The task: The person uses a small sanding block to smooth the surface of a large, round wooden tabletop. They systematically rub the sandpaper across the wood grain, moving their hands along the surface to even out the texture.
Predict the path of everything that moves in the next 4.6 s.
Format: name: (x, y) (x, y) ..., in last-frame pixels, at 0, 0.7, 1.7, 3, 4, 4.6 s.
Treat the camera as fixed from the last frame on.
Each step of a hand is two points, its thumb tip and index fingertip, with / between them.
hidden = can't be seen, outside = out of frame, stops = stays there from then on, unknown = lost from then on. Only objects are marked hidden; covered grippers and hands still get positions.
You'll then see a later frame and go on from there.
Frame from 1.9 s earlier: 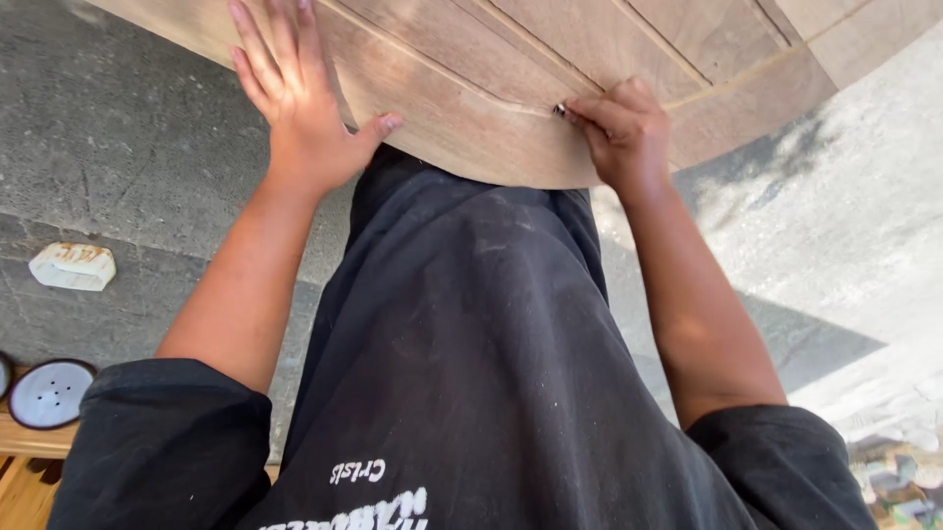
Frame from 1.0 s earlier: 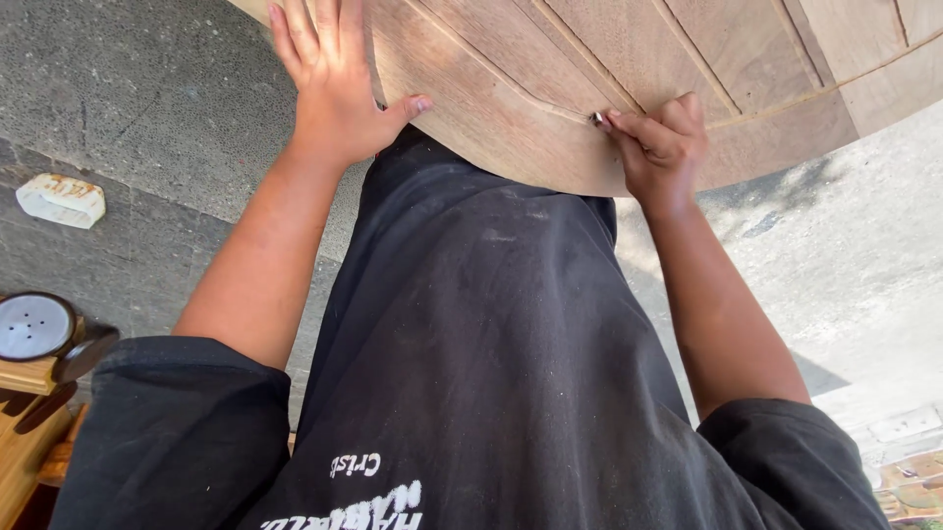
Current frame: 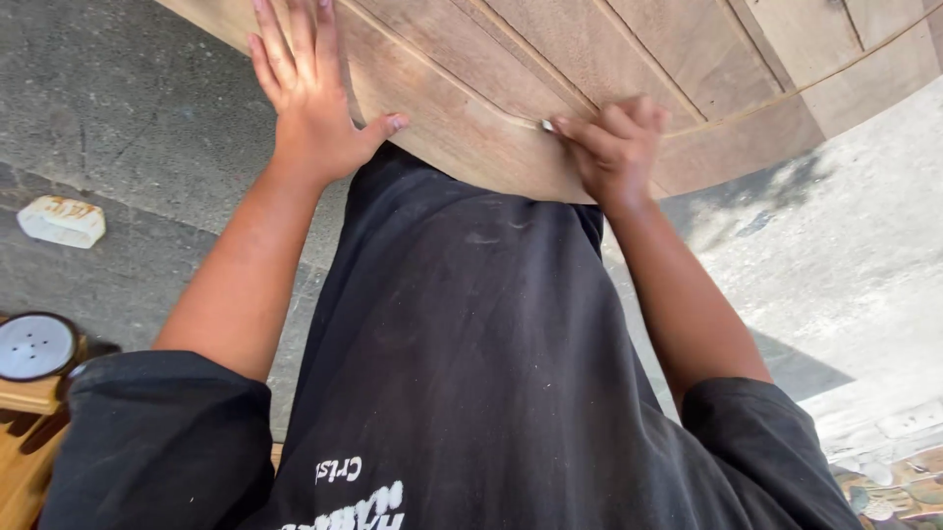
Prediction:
small folded reddish-brown sandpaper: (551, 127) (532, 113) (500, 114) (634, 132) (649, 97) (730, 102)
left hand: (412, 111)/(319, 7) (415, 110)/(322, 5) (404, 107)/(325, 1) (408, 94)/outside (628, 111)/(642, 96) (713, 106)/(721, 103)
right hand: (545, 121)/(547, 121) (530, 112)/(533, 113) (519, 109)/(521, 106) (641, 127)/(638, 125) (707, 139)/(739, 149) (742, 134)/(786, 163)

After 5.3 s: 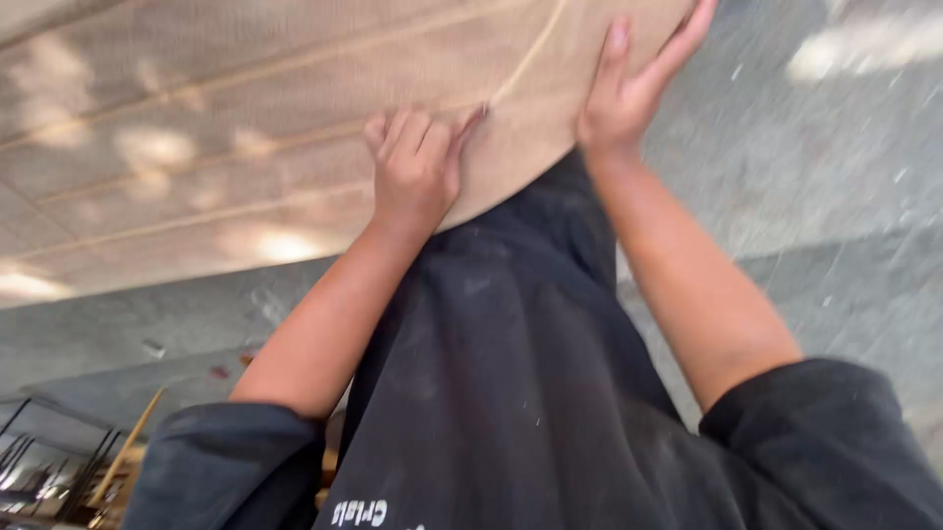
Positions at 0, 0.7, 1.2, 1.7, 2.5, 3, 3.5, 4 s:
small folded reddish-brown sandpaper: (474, 119) (529, 89) (564, 70) (535, 96) (549, 89) (558, 85) (562, 96) (548, 108)
left hand: (481, 100)/(477, 107) (513, 92)/(507, 111) (539, 75)/(536, 86) (527, 94)/(527, 96) (549, 86)/(532, 106) (564, 80)/(546, 92) (551, 97)/(532, 117) (554, 104)/(538, 112)
right hand: (642, 10)/outside (674, 20)/outside (679, 28)/outside (684, 31)/(784, 3) (690, 32)/outside (700, 28)/outside (689, 45)/(791, 13) (709, 30)/outside

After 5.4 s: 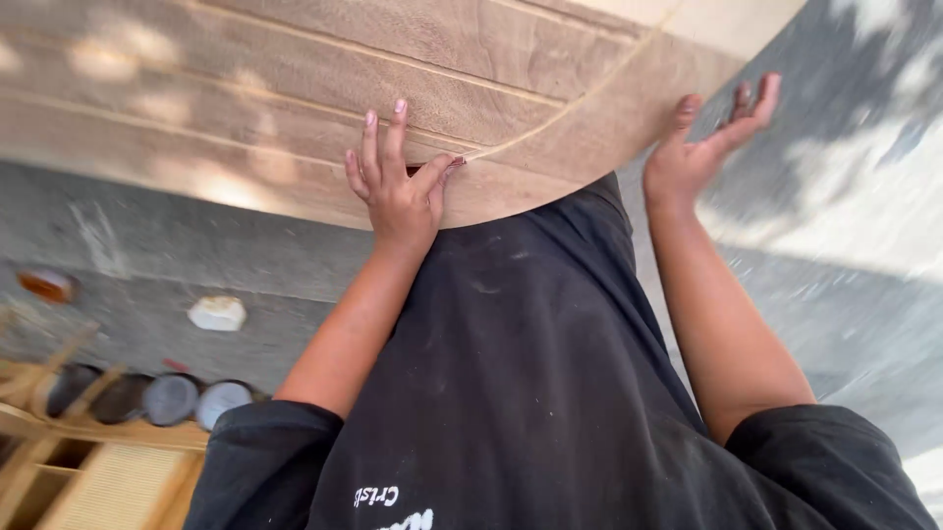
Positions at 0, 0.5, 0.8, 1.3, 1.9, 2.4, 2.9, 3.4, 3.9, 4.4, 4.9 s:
small folded reddish-brown sandpaper: (439, 165) (408, 196) (416, 185) (424, 169) (415, 260) (379, 242) (342, 214) (334, 160) (320, 157) (338, 163) (326, 161)
left hand: (456, 167)/(455, 162) (427, 180)/(428, 185) (436, 168)/(435, 175) (451, 152)/(443, 156) (405, 249)/(388, 240) (385, 245)/(364, 222) (319, 203)/(332, 205) (197, 184)/(141, 189) (196, 174)/(135, 186) (204, 178)/(137, 186) (208, 180)/(144, 187)
right hand: (686, 103)/(763, 86) (659, 8)/outside outside outside (438, 253)/(429, 225) (390, 251)/(378, 234) (349, 214)/(336, 206) (341, 161)/(334, 156) (324, 153)/(320, 153) (341, 156)/(337, 157) (330, 158)/(323, 158)

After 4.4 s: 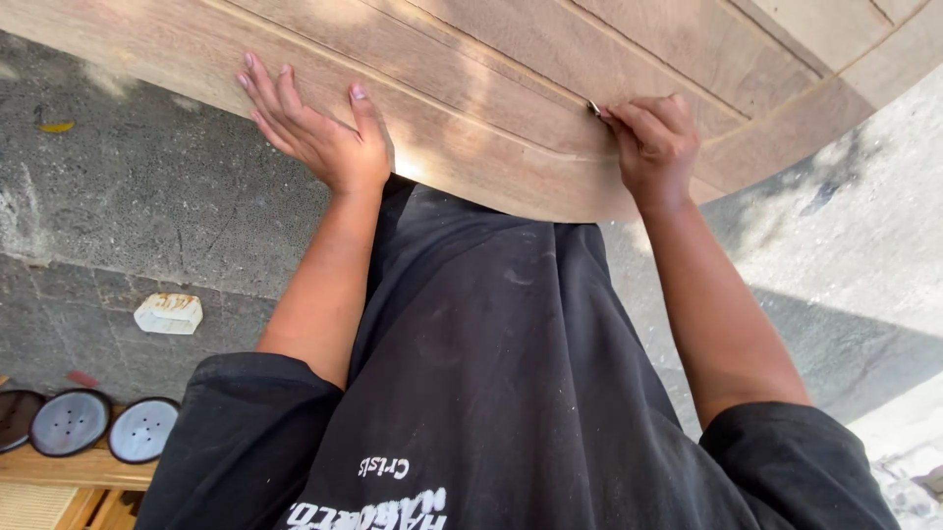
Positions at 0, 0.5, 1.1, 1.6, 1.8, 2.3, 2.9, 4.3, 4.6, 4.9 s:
small folded reddish-brown sandpaper: (600, 112) (589, 106) (607, 102) (619, 126) (557, 86) (603, 114) (530, 77) (569, 115) (550, 104) (526, 66)
left hand: (353, 85)/(289, 65) (355, 90)/(294, 69) (362, 87)/(302, 63) (359, 93)/(300, 69) (357, 91)/(299, 70) (364, 95)/(307, 72) (364, 93)/(307, 69) (370, 103)/(312, 78) (361, 98)/(301, 77) (364, 94)/(294, 73)
right hand: (605, 106)/(607, 104) (591, 104)/(593, 101) (605, 106)/(606, 101) (627, 120)/(622, 119) (577, 91)/(569, 87) (605, 105)/(606, 100) (547, 77)/(550, 70) (574, 113)/(567, 107) (556, 97)/(552, 94) (538, 80)/(539, 78)

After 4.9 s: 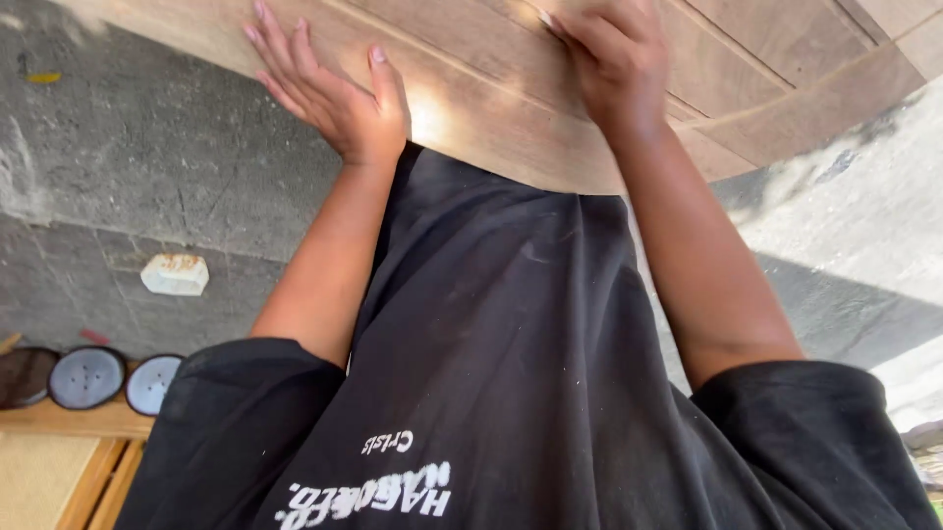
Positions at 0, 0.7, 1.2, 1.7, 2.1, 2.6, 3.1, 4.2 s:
small folded reddish-brown sandpaper: (550, 22) (711, 143) (689, 99) (620, 55) (632, 83) (663, 87) (655, 94) (627, 71)
left hand: (373, 58)/(299, 34) (634, 39)/(645, 5) outside (330, 81)/(279, 45) (332, 29)/outside (417, 77)/outside (424, 80)/outside (427, 84)/outside
right hand: (562, 38)/(564, 35) (701, 140)/(714, 139) (676, 91)/(686, 83) (621, 57)/(623, 54) (645, 84)/(641, 79) (660, 85)/(664, 90) (653, 85)/(659, 91) (625, 64)/(631, 66)

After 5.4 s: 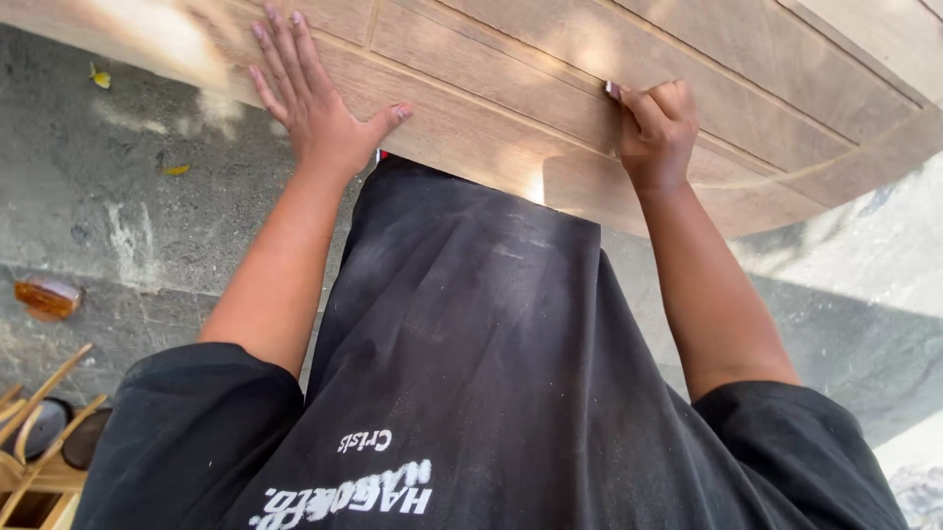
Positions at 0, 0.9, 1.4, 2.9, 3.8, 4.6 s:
small folded reddish-brown sandpaper: (614, 91) (561, 67) (575, 66) (499, 42) (523, 68) (529, 64)
left hand: (422, 104)/(299, 24) (419, 103)/(294, 30) (416, 104)/(295, 29) (417, 111)/(297, 38) (429, 123)/(311, 48) (431, 126)/(322, 51)
right hand: (616, 81)/(614, 89) (560, 49)/(564, 59) (573, 59)/(575, 64) (531, 60)/(522, 51) (533, 75)/(531, 66) (541, 72)/(537, 61)

